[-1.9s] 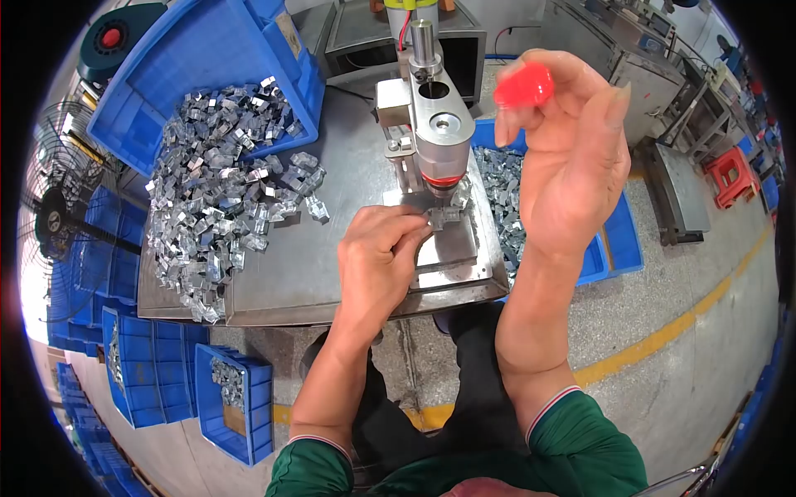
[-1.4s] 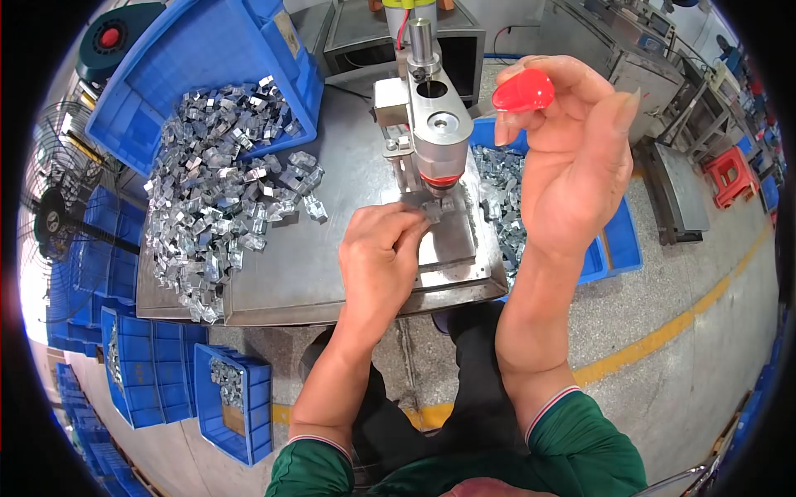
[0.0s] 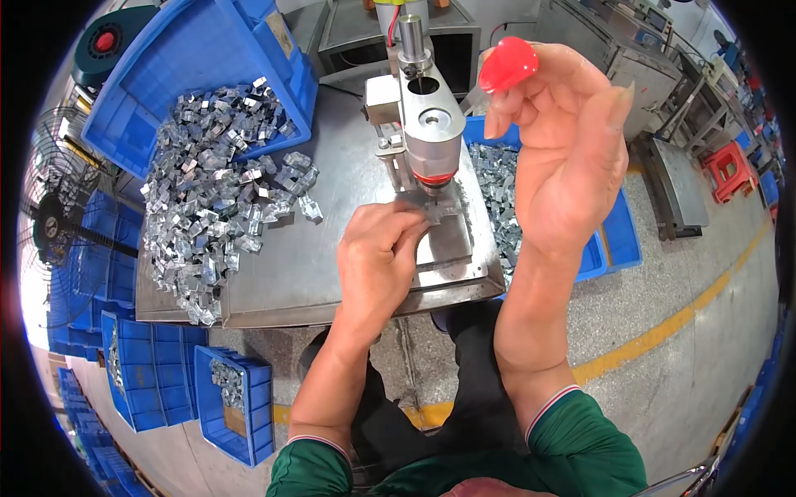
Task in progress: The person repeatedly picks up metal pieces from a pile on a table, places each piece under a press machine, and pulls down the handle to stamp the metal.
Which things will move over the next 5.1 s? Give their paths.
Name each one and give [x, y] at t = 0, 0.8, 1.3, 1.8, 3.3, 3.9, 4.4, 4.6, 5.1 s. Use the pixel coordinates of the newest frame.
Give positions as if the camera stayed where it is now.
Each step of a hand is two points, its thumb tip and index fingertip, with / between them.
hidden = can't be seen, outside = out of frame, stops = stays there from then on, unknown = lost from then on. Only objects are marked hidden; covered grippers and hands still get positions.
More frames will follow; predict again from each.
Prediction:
press handle with red knob: [507, 66] [519, 95] [511, 58] [503, 48] [514, 79] [519, 116] [512, 73] [512, 73] [511, 59]
small silver metal piece: [308, 209] [308, 209] [310, 218] [351, 227] [429, 212] [430, 208] [441, 215] [443, 214] [433, 217]
left hand: [420, 225]/[419, 216] [425, 228]/[424, 216] [324, 217]/[311, 208] [338, 248]/[336, 239] [414, 227]/[414, 216] [412, 225]/[414, 215] [421, 228]/[424, 216] [423, 227]/[427, 215] [415, 229]/[414, 213]
right hand: [640, 106]/[514, 46] [635, 96]/[516, 47] [622, 81]/[523, 34] [623, 88]/[518, 33] [647, 105]/[516, 51] [636, 108]/[511, 60] [641, 106]/[520, 43] [641, 103]/[519, 44] [639, 95]/[532, 36]

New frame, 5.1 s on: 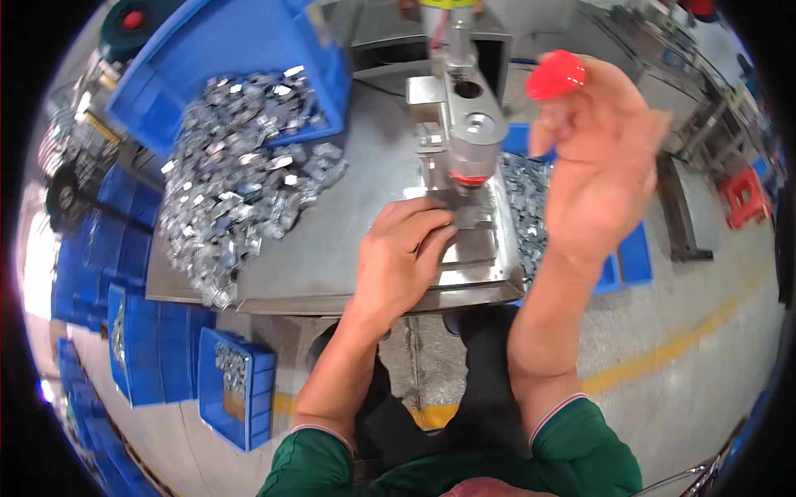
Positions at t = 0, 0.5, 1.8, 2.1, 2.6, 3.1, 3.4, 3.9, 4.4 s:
press handle with red knob: [555, 76] [560, 79] [546, 55] [549, 65] [558, 113] [554, 88] [554, 86] [554, 86] [559, 114]
small silver metal piece: [468, 217] [451, 223] [494, 218] hidden hidden hidden hidden hidden hidden
small silver metal piece: hidden hidden [455, 227] [463, 221] [466, 216] [460, 210] [460, 208] [473, 216] [475, 217]
left hand: [444, 228]/[444, 213] [295, 212]/[281, 202] [430, 238]/[431, 228] [441, 233]/[442, 225] [444, 231]/[444, 221] [444, 225]/[443, 215] [443, 224]/[442, 214] [452, 227]/[454, 217] [452, 229]/[453, 217]
right hand: [666, 121]/[574, 56] [657, 112]/[576, 51] [658, 140]/[576, 46] [670, 135]/[572, 47] [669, 135]/[564, 61] [673, 135]/[571, 58] [671, 134]/[567, 60] [675, 138]/[576, 55] [678, 140]/[573, 66]

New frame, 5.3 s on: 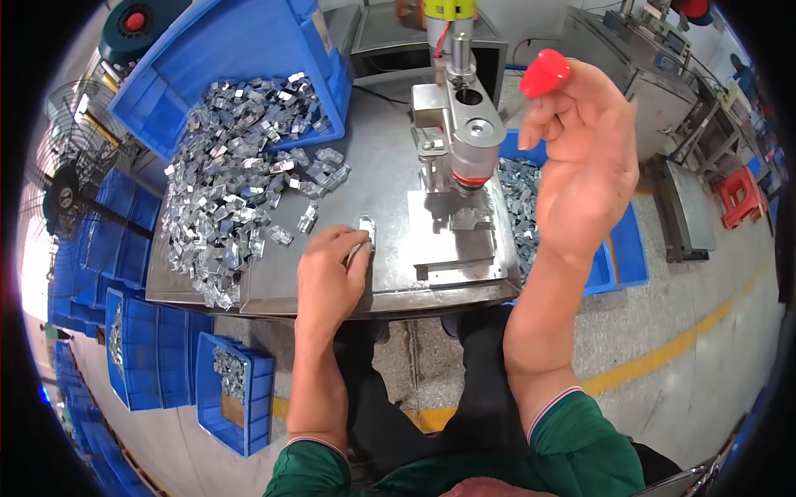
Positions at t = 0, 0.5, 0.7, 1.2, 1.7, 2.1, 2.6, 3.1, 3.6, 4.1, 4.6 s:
press handle with red knob: [545, 75] [546, 73] [546, 80] [549, 87] [555, 132] [546, 84] [554, 117] [541, 65] [553, 130] [551, 103] [549, 102]
small silver metal piece: [470, 219] [470, 219] [485, 214] hidden hidden hidden hidden hidden hidden hidden hidden
small silver metal piece: [367, 231] [405, 233] [453, 227] [460, 209] [461, 206] [474, 213] [478, 211] [478, 211] [478, 211] [472, 207] [470, 203]
left hand: [368, 248]/[362, 237] [390, 247]/[386, 239] [434, 244]/[433, 235] [445, 228]/[443, 220] [447, 224]/[444, 214] [453, 228]/[454, 220] [457, 227]/[458, 218] [457, 226]/[458, 218] [458, 226]/[457, 217] [456, 223]/[455, 215] [454, 220]/[453, 212]
right hand: [626, 107]/[560, 65] [621, 103]/[568, 62] [642, 122]/[563, 63] [649, 128]/[568, 63] [631, 119]/[561, 80] [654, 136]/[558, 67] [637, 120]/[559, 77] [622, 108]/[554, 64] [634, 121]/[543, 84] [641, 115]/[555, 77] [645, 125]/[550, 79]

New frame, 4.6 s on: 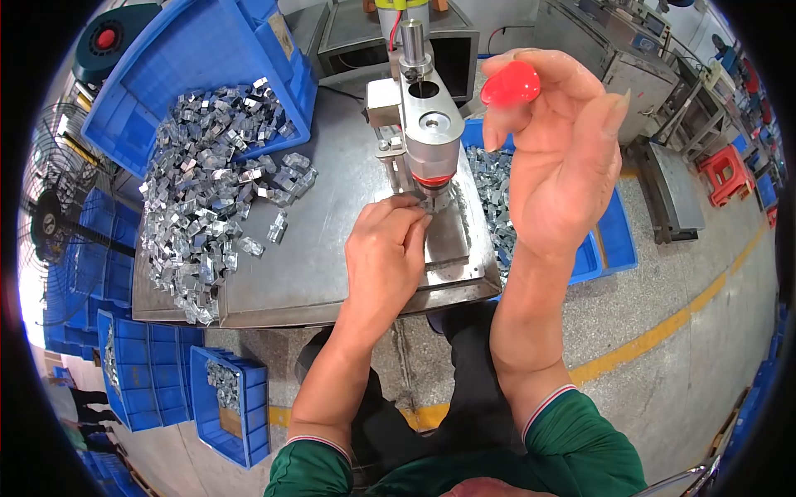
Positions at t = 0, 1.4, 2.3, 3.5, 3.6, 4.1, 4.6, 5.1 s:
press handle with red knob: [510, 84] hidden [499, 53] [508, 72] [508, 72] [510, 85] [515, 117] [511, 56]
small silver metal piece: [277, 226] [316, 231] [427, 210] [444, 210] [444, 210] [440, 206] stops
small silver metal piece: [250, 246] [250, 246] [250, 246] [250, 246] [250, 246] [250, 246] [250, 246] [278, 235]
left hand: [422, 220]/[421, 212] [324, 247]/[320, 248] [414, 229]/[412, 219] [425, 226]/[424, 214] [425, 226]/[425, 214] [425, 222]/[422, 212] [424, 219]/[421, 209] [273, 232]/[259, 227]
right hand: [627, 105]/[511, 59] [606, 77]/[521, 32] [609, 95]/[518, 37] [627, 103]/[522, 49] [634, 111]/[517, 50] [627, 108]/[526, 53] [628, 104]/[529, 60] [613, 91]/[527, 37]

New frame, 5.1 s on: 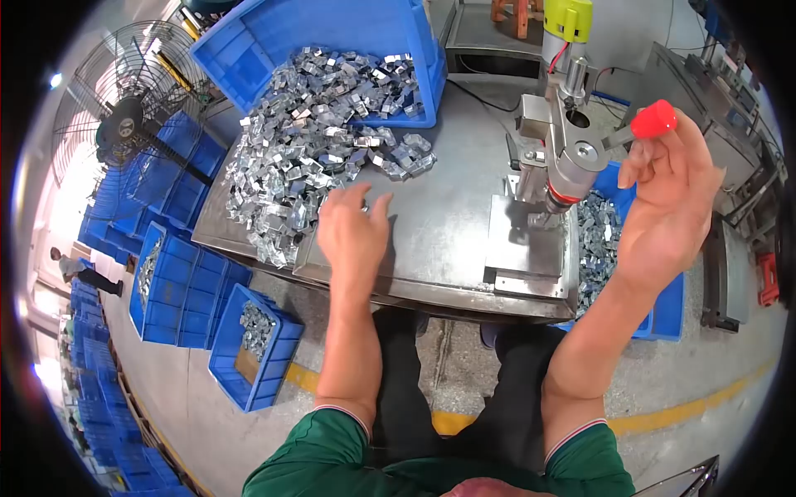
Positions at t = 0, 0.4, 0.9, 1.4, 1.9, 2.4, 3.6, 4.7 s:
press handle with red knob: [653, 121] [652, 120] [654, 114] [654, 111] [655, 161] [655, 144] [653, 135] [651, 173]
small silver metal piece: [419, 202] [429, 203] [555, 235] [571, 220] [571, 219] [573, 220] hidden [578, 217]
left hand: [385, 200]/[371, 192] [419, 218]/[416, 213] [503, 246]/[505, 238] [525, 234]/[526, 226] stops
right hand: [716, 173]/[666, 108] [698, 163]/[660, 109] [705, 173]/[674, 110] [706, 177]/[672, 110] [714, 181]/[663, 123] [720, 183]/[665, 118] [726, 195]/[660, 118] [726, 191]/[664, 129]

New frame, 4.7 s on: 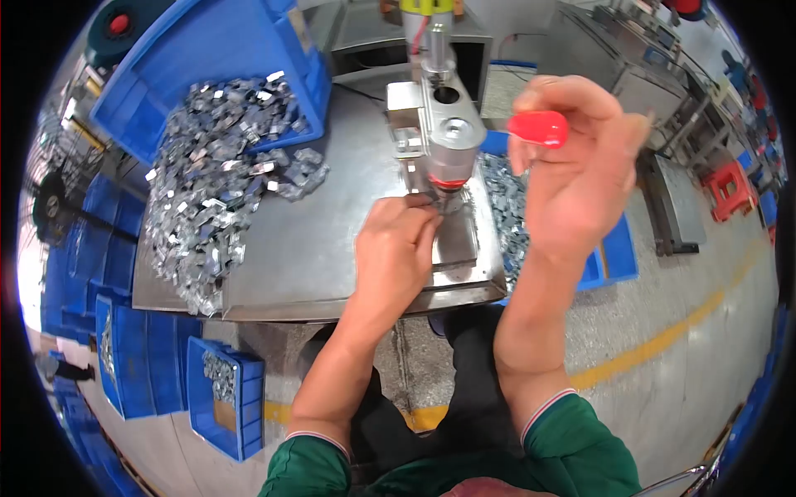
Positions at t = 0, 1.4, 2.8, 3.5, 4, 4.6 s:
press handle with red knob: [537, 128] [525, 61] [531, 89] [531, 89] [530, 87] [529, 78]
left hand: [435, 221]/[434, 213] [424, 237]/[420, 221] [431, 226]/[428, 218] [430, 223]/[428, 213] [436, 227]/[437, 216] unknown
right hand: [643, 125]/[547, 73] [621, 113]/[537, 53] [645, 128]/[541, 62] [636, 116]/[545, 64] [633, 114]/[545, 68] [645, 126]/[534, 64]

